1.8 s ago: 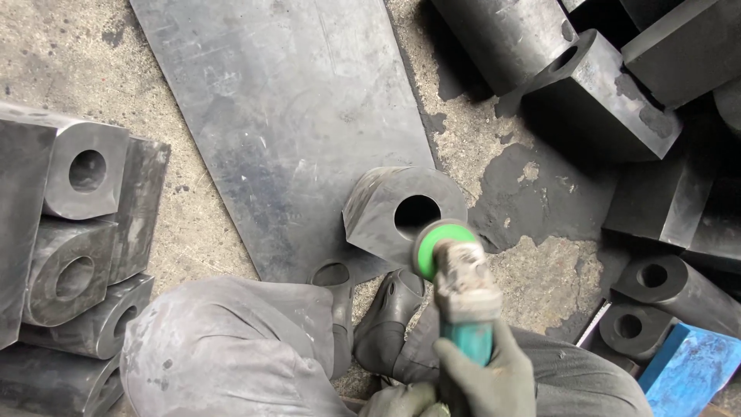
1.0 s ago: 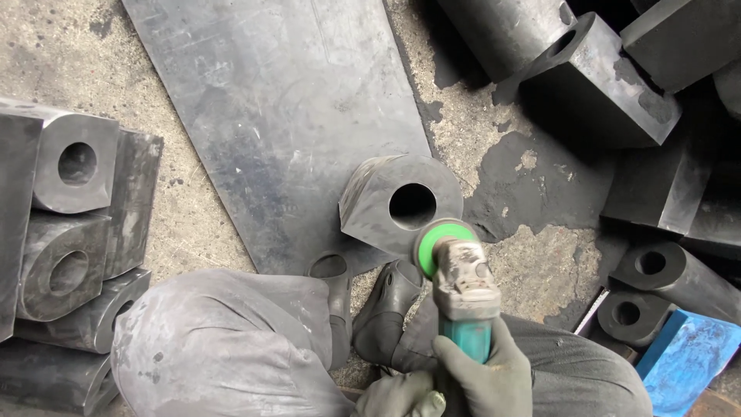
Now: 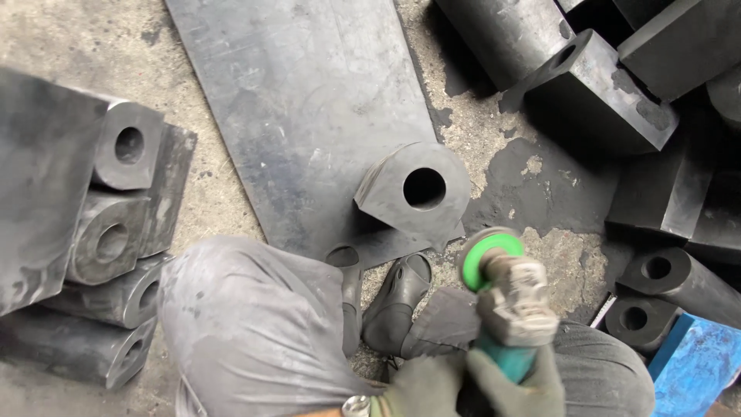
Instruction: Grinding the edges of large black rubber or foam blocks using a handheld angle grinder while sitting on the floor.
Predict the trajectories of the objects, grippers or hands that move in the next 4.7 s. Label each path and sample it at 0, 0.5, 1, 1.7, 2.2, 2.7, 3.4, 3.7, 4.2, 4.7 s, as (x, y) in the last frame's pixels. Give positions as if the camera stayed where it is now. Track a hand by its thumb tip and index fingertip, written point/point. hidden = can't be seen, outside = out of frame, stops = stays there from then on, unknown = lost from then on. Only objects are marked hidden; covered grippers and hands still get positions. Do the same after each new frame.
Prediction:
teal angle grinder with green disc: (512, 310) (472, 289) (426, 258) (437, 269) (449, 274) (466, 302) (428, 294) (412, 303) (415, 307) (420, 297)
black D-shaped rubber block with hole: (412, 191) (402, 180) (402, 178) (406, 179) (402, 180) (397, 183) (399, 197) stops
right hand: (477, 356)/(521, 306) (446, 326)/(478, 297) (405, 295)/(437, 262) (412, 302)/(444, 272) (426, 310)/(458, 275) (441, 343)/(471, 304) (410, 338)/(442, 291) (400, 346)/(432, 293) (404, 349)/(435, 295) (406, 337)/(438, 283)

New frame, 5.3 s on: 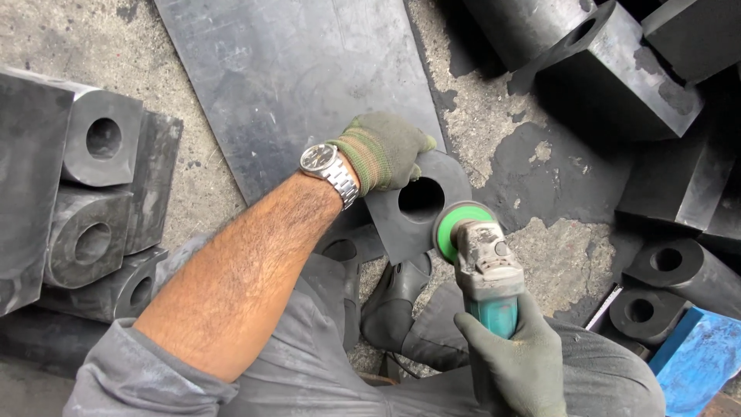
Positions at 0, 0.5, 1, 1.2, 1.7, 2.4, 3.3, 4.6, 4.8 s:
teal angle grinder with green disc: (487, 272) (474, 284) (457, 298) (487, 272) (473, 297) (475, 299) (428, 335) (460, 307) (436, 316)
black D-shaped rubber block with hole: (417, 203) (418, 206) (417, 204) (418, 203) (418, 204) (420, 202) (404, 220) (398, 218) (397, 220)
left hand: (411, 179)/(426, 154) (411, 178)/(423, 156) (411, 178)/(426, 154) (411, 176)/(426, 152) (411, 176)/(425, 152) (415, 187)/(411, 153) (414, 208)/(447, 198) (391, 204)/(387, 165) (389, 201)/(386, 167)
right hand: (458, 321)/(486, 288) (452, 330)/(480, 289) (445, 342)/(473, 292) (459, 322)/(487, 285) (453, 345)/(485, 298) (455, 348)/(482, 306) (413, 381)/(448, 317) (436, 354)/(473, 306) (425, 364)/(458, 305)

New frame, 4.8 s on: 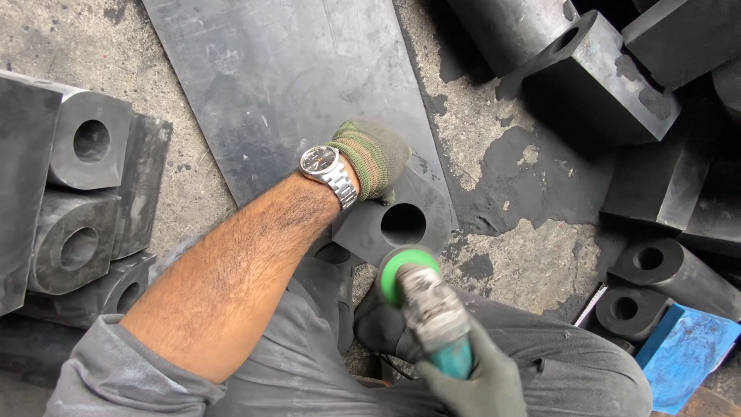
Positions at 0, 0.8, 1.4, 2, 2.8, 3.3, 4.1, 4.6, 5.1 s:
teal angle grinder with green disc: (433, 315) (431, 320) (468, 297) (434, 325) (533, 288) (445, 328) (450, 299) (457, 291) (478, 262)
left hand: (385, 201)/(382, 168) (386, 202)/(386, 166) (386, 200)/(386, 163) (386, 202)/(391, 164) (407, 216)/(373, 184) (398, 190)/(421, 183) (388, 198)/(369, 161) (385, 200)/(367, 162) (376, 192)/(368, 165)
right hand: (422, 363)/(454, 304) (424, 366)/(453, 303) (446, 352)/(479, 304) (428, 374)/(461, 312) (504, 331)/(524, 298) (429, 376)/(465, 316) (424, 346)/(458, 300) (433, 338)/(460, 300) (452, 315)/(474, 284)

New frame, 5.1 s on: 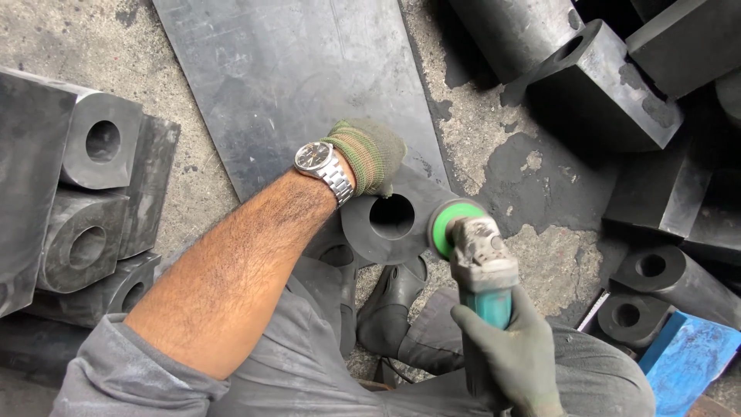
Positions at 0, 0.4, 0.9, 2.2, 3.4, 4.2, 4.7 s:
teal angle grinder with green disc: (483, 266) (459, 293) (450, 282) (442, 282) (462, 285) (457, 257) (419, 324)
left hand: (383, 196)/(374, 168) (383, 193)/(376, 166) (379, 188)/(374, 169) (378, 183)/(378, 167) (369, 158)/(367, 155) (362, 163)/(362, 160) (385, 191)/(370, 162)
right hand: (457, 320)/(479, 289) (441, 348)/(467, 302) (429, 335)/(458, 295) (421, 333)/(453, 287) (442, 325)/(466, 287) (438, 310)/(461, 286) (398, 370)/(435, 311)

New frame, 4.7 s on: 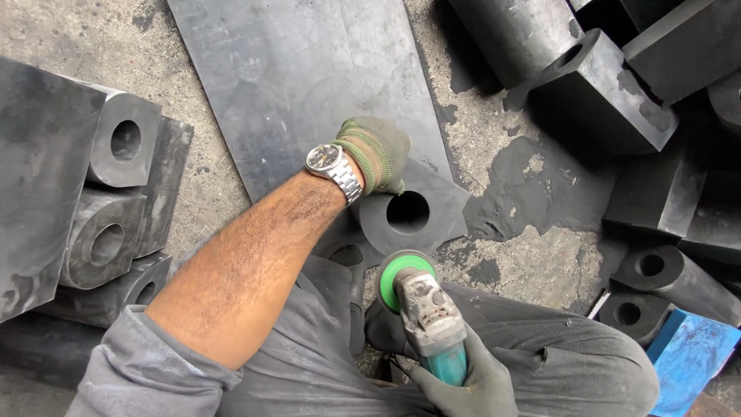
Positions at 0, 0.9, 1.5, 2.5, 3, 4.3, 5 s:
teal angle grinder with green disc: (431, 321) (471, 291) (432, 322) (468, 279) (534, 291) (439, 319) (437, 315)
left hand: (397, 190)/(382, 163) (398, 192)/(386, 159) (396, 193)/(381, 163) (394, 195)/(383, 161) (387, 191)/(393, 167) (396, 196)/(406, 154) (396, 194)/(407, 156)
right hand: (411, 365)/(446, 308) (451, 335)/(479, 298) (425, 368)/(452, 309) (454, 327)/(477, 286) (509, 337)/(527, 306) (425, 366)/(458, 306) (425, 363)/(453, 307)

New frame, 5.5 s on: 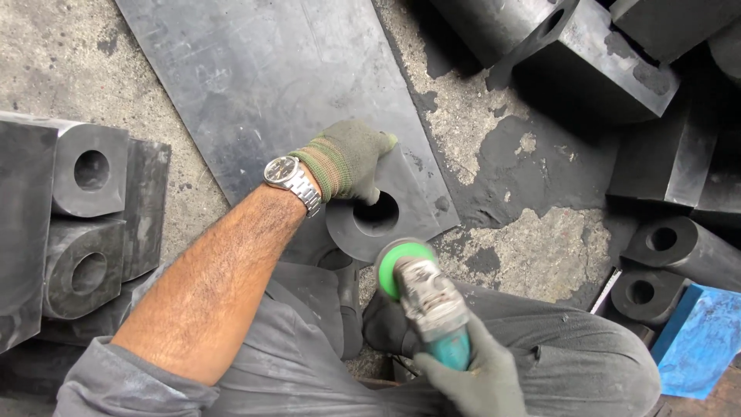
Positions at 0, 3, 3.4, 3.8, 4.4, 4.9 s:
teal angle grinder with green disc: (432, 305) hidden (529, 227) (483, 221) (374, 244) (333, 237)
black D-shaped rubber block with hole: (374, 206) hidden (360, 172) (341, 191) (403, 212) (400, 208)

